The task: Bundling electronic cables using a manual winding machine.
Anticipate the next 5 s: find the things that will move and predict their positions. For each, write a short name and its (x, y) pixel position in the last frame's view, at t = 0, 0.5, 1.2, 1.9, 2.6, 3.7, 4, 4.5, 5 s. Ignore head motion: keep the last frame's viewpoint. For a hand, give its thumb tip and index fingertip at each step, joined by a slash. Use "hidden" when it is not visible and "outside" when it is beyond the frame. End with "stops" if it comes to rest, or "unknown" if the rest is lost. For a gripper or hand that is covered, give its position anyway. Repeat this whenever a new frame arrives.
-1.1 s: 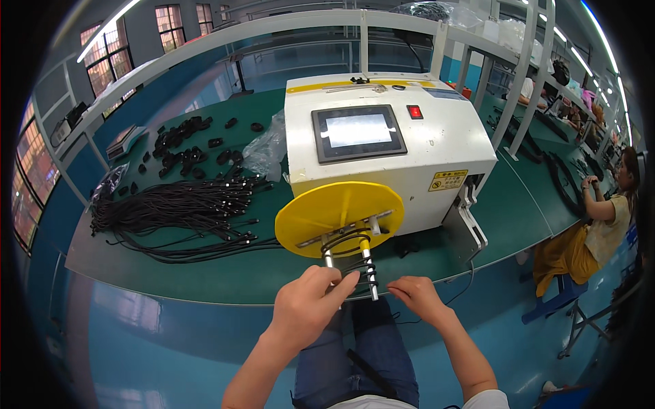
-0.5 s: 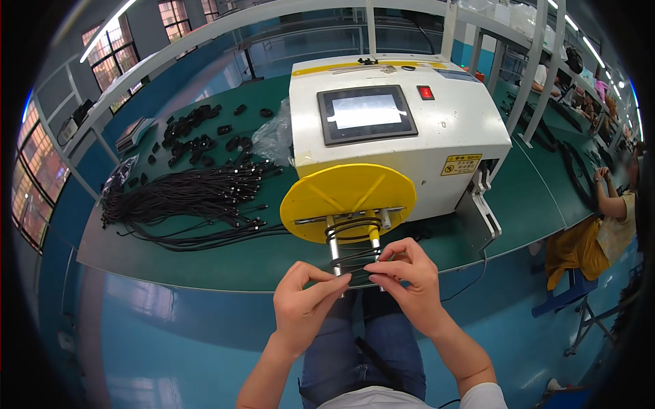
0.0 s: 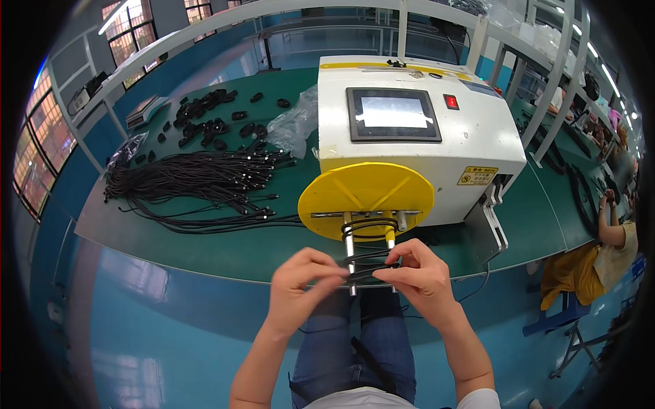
coiled black cable: (369, 256) (387, 252) (379, 246) (381, 248) (381, 336) (372, 319) (378, 311) (395, 289) (383, 318)
small black cable strap: hidden hidden hidden hidden hidden (428, 244) (444, 243) (413, 282) (413, 301)
left hand: (339, 285)/(335, 265) (370, 258)/(372, 216) (363, 252)/(364, 219) (367, 253)/(368, 225) (372, 340)/(379, 318) (389, 335)/(388, 321) (391, 325)/(388, 311) (410, 305)/(412, 282) (386, 336)/(396, 314)
right hand: (388, 278)/(376, 273) (390, 275)/(383, 268) (385, 237)/(386, 223) (384, 244)/(382, 237) (394, 330)/(389, 318) (418, 267)/(416, 258) (440, 243)/(443, 237) (419, 280)/(416, 282) (425, 298)/(415, 303)

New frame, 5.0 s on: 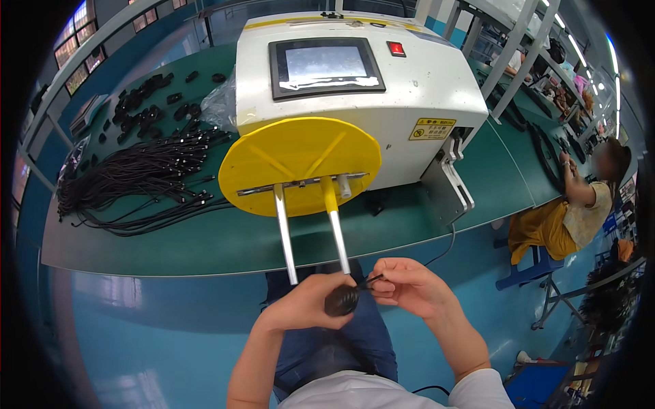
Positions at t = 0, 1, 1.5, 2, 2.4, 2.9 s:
coiled black cable: (342, 300) (327, 289) (338, 291) (349, 296) (354, 298) (359, 292)
small black cable strap: (370, 280) (342, 288) (340, 272) (337, 299) (336, 300) (344, 295)
left hand: (349, 319)/(355, 294) (344, 295)/(329, 279) (353, 306)/(341, 260) (353, 311)/(339, 257) (369, 321)/(346, 280) (339, 292)/(347, 276)
right hand: (385, 273)/(375, 280) (347, 286)/(342, 285) (355, 280)/(347, 273) (358, 304)/(353, 297) (371, 298)/(362, 296) (376, 289)/(373, 290)

